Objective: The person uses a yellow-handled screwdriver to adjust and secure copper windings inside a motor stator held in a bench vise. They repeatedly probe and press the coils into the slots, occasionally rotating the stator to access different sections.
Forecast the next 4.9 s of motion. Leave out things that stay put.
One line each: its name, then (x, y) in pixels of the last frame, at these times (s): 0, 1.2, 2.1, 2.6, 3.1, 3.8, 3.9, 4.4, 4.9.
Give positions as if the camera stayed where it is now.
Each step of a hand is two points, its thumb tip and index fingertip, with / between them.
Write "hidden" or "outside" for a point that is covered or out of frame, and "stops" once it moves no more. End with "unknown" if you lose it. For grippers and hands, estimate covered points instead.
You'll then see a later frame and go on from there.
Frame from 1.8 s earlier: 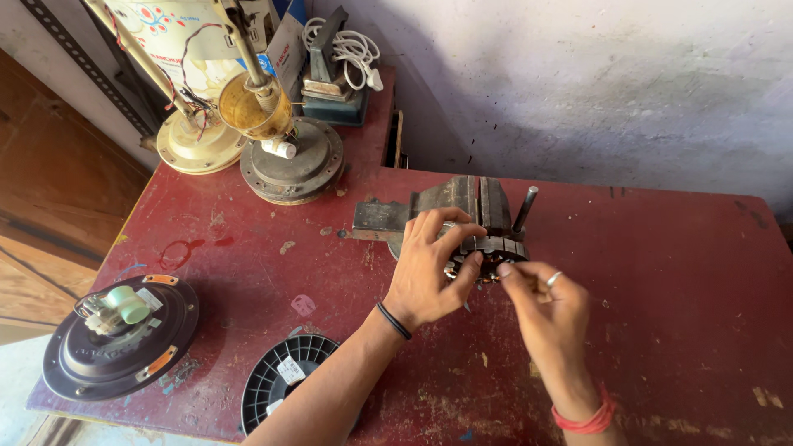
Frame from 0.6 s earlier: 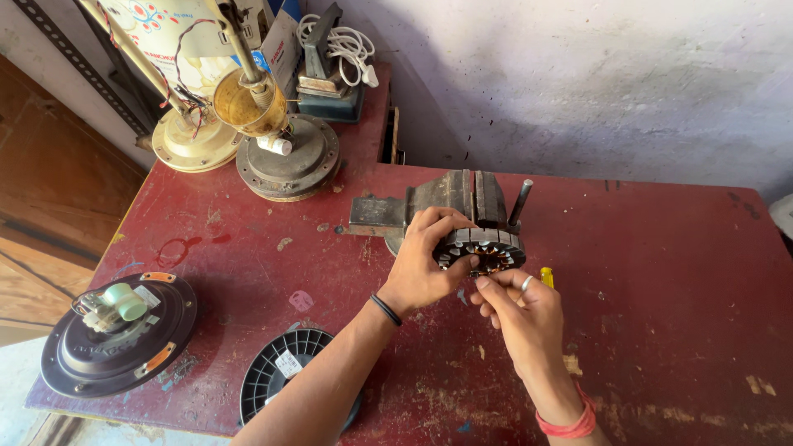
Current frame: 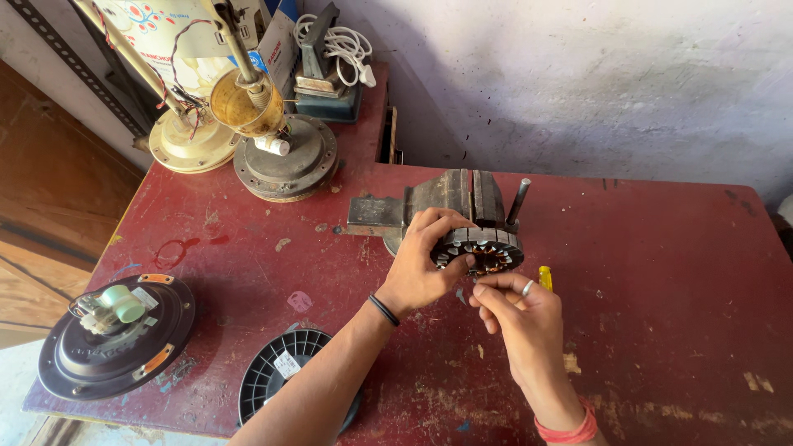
yellow-handled screwdriver: (545, 279) (545, 279) (545, 279) (545, 279) (545, 279) (546, 323) (533, 321) (620, 189) (566, 181)
short piece of copper wire: (475, 280) (477, 309) (448, 328) (451, 335) (456, 343) hidden hidden hidden hidden
right hand: (480, 290)/(475, 285) (473, 349)/(470, 346) (421, 425)/(422, 425) (476, 270)/(470, 265) (470, 309)/(467, 315) (538, 338)/(547, 334) (537, 334)/(538, 331) (557, 234)/(553, 216) (513, 220)/(516, 208)

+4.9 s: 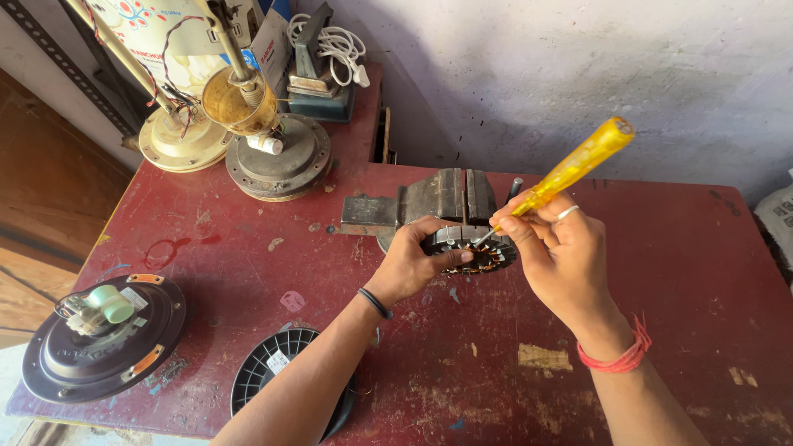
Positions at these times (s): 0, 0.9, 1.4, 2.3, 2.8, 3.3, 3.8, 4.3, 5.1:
yellow-handled screwdriver: (558, 180) (567, 204) (532, 202) (551, 116) (540, 135) (524, 149) (595, 155) (544, 185) (516, 202)
right hand: (506, 218)/(509, 206) (502, 232)/(510, 222) (489, 230)/(497, 223) (503, 179)/(511, 168) (489, 198)/(493, 193) (484, 203)/(487, 197) (512, 194)/(517, 187) (490, 224)/(495, 222) (482, 232)/(487, 230)

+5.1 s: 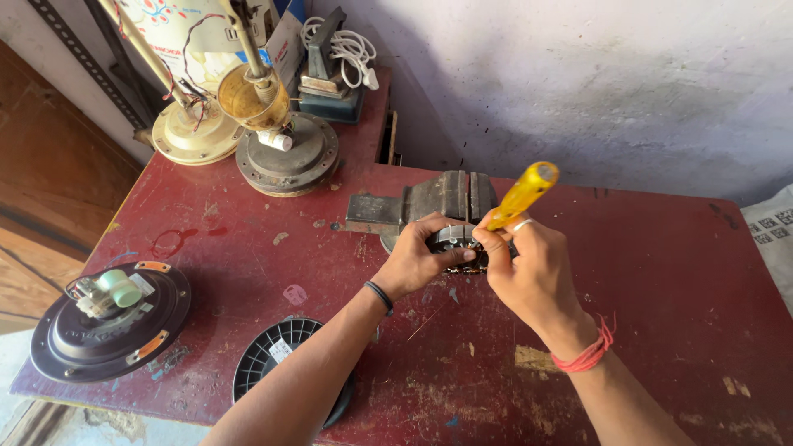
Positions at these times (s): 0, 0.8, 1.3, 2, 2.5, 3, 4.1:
yellow-handled screwdriver: (517, 201) (540, 336) (547, 328) stops
black spool of copper wire: (283, 365) (283, 365) (283, 365) (347, 385) (347, 283) (223, 285) (277, 343)
left hand: (473, 258)/(472, 234) (434, 243)/(447, 223) (340, 429)/(346, 283) (276, 434)/(329, 280) (330, 315)/(278, 236) (242, 297)/(157, 238) (495, 274)/(495, 296)
right hand: (484, 229)/(489, 228) (532, 358)/(544, 369) (504, 359)/(503, 333) (456, 359)/(407, 328) (462, 422)/(455, 428) (607, 403)/(633, 419) unknown

